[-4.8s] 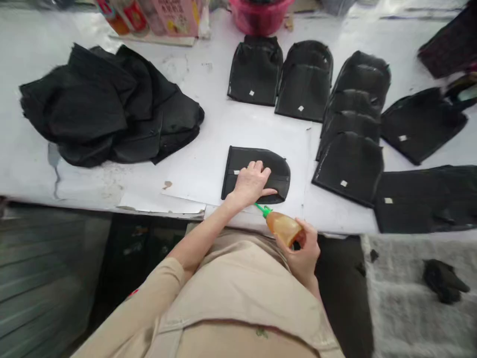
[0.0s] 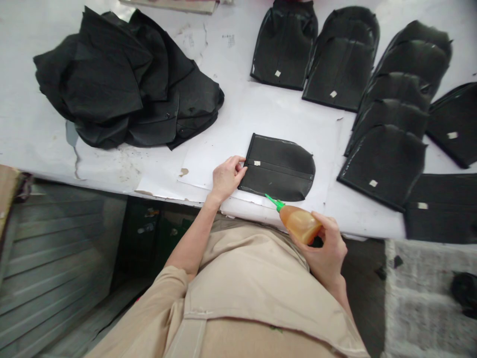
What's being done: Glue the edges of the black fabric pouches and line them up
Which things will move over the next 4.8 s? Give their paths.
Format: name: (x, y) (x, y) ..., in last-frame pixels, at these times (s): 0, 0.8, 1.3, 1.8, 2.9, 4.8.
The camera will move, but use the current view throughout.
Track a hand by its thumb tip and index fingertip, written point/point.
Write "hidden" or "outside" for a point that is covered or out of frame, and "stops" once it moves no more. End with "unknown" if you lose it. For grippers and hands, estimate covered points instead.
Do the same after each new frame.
amber glue bottle with green nozzle: (300, 225) (313, 232) (358, 242) (348, 234) (459, 327) hidden
black fabric pouch with white sticker: (277, 168) (277, 168) (275, 171) (271, 175) (366, 177) (378, 196)
left hand: (245, 169)/(246, 163) (245, 169)/(246, 163) (247, 165)/(244, 164) (251, 166)/(244, 169) (382, 205)/(397, 184) (365, 282)/(352, 267)
right hand: (291, 231)/(312, 213) (303, 237)/(328, 223) (372, 243)/(359, 230) (370, 240)/(351, 227) outside/(459, 312) unknown

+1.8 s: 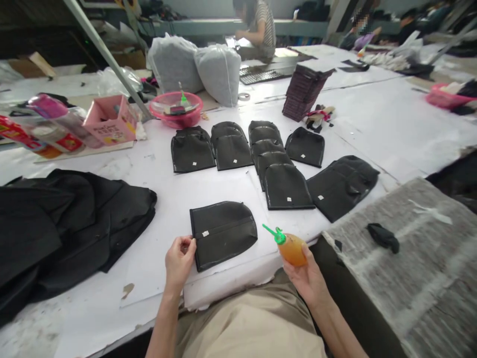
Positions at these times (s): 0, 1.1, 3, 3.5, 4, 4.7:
amber glue bottle with green nozzle: (291, 249) (379, 269) hidden (230, 234) (232, 221) (236, 219)
black fabric pouch with white sticker: (223, 234) (278, 204) (295, 208) stops
black fabric pouch with white sticker: hidden hidden hidden hidden (124, 212) (184, 243)
left hand: (197, 239)/(192, 246) (280, 220)/(277, 205) (321, 282)/(313, 274) (155, 263)/(159, 255) (125, 217)/(129, 214) (98, 233)/(100, 236)
right hand: (301, 244)/(291, 241) (402, 270)/(372, 258) unknown

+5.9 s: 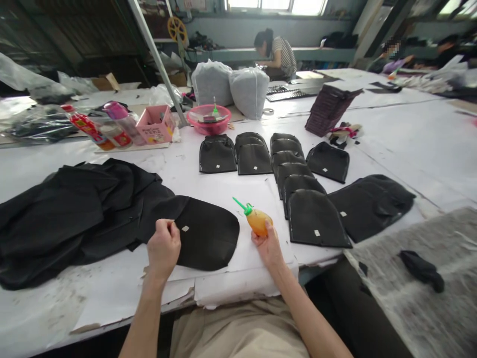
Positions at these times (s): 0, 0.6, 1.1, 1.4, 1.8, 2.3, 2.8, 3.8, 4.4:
amber glue bottle with green nozzle: (259, 222) (262, 221) (272, 219) (263, 212) (254, 210) (255, 210) (255, 211) (262, 221) (266, 229)
black fabric pouch with white sticker: (195, 232) (220, 257) (221, 249) (222, 250) (222, 248) (221, 248) stops
left hand: (175, 224)/(174, 224) (220, 220)/(218, 220) (231, 227)/(226, 217) (235, 236)/(227, 217) (235, 236)/(226, 218) (235, 235)/(227, 217) (235, 235)/(227, 217) (234, 235)/(227, 217) (230, 239)/(226, 224)
right hand: (267, 219)/(262, 218) (271, 222)/(267, 217) (271, 219)/(277, 213) (257, 218)/(268, 201) (248, 216)/(258, 198) (249, 215)/(257, 199) (249, 215)/(257, 200) (256, 227)/(264, 210) (259, 234)/(267, 217)

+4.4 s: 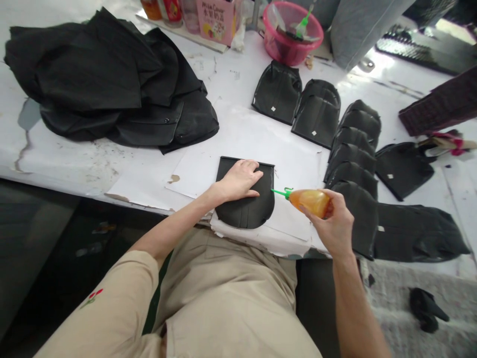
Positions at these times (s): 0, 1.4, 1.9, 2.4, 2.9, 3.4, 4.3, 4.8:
amber glue bottle with green nozzle: (310, 203) (312, 210) (313, 214) (313, 218) (314, 222) (311, 232) (309, 230) (315, 227)
left hand: (260, 192)/(261, 176) (271, 213)/(268, 184) (265, 214)/(270, 199) (267, 217)/(269, 198) stops
right hand: (301, 205)/(317, 192) (303, 213)/(321, 200) (304, 217)/(321, 204) (305, 223)/(323, 209) (305, 226)/(324, 213) (303, 238)/(321, 224) (302, 236)/(318, 220) (306, 231)/(325, 218)

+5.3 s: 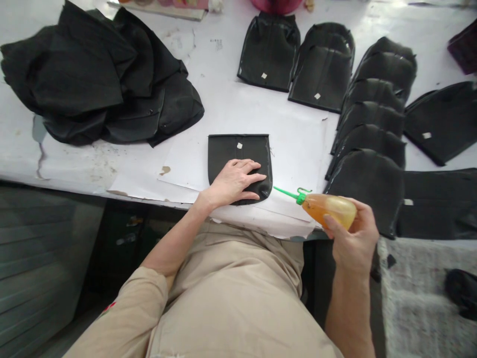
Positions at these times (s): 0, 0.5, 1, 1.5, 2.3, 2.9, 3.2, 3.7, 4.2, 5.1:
amber glue bottle with green nozzle: (328, 211) (318, 219) (312, 222) (312, 216) (306, 222) (295, 225) (290, 225) (285, 224) (277, 225) (278, 223)
left hand: (258, 195)/(265, 179) (267, 189)/(270, 172) (266, 188)/(270, 172) stops
right hand: (320, 215)/(339, 200) (305, 224)/(335, 209) (298, 226)/(324, 211) (300, 220)/(325, 207) (293, 227)/(319, 214) (285, 230)/(308, 216) (281, 231)/(303, 216) (276, 231)/(297, 216) (269, 232)/(288, 215) (268, 228)/(290, 213)

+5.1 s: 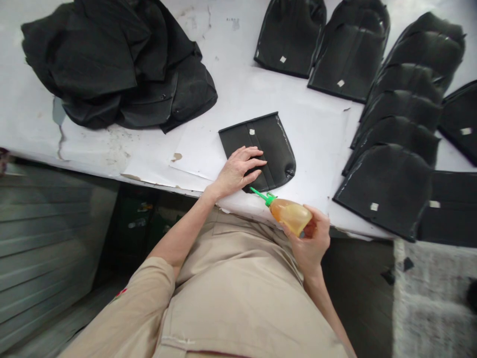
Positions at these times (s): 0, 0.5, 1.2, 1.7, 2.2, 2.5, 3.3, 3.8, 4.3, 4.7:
amber glue bottle with green nozzle: (290, 216) (288, 220) (288, 219) (315, 217) (336, 221) (322, 218) (313, 217) (307, 216) (324, 219) (314, 216)
left hand: (259, 172)/(267, 165) (259, 172)/(266, 165) (261, 175)/(266, 166) (253, 181)/(257, 170) (276, 176)/(268, 166) (277, 174)/(269, 165) (277, 175)/(270, 165) (276, 172)/(268, 165) stops
right hand: (280, 221)/(303, 207) (277, 226)/(302, 211) (279, 225)/(302, 211) (303, 221)/(332, 211) (323, 221)/(354, 217) (305, 221)/(338, 213) (298, 219)/(329, 211) (294, 220)/(323, 210) (302, 218)/(339, 214) (298, 219)/(331, 211)

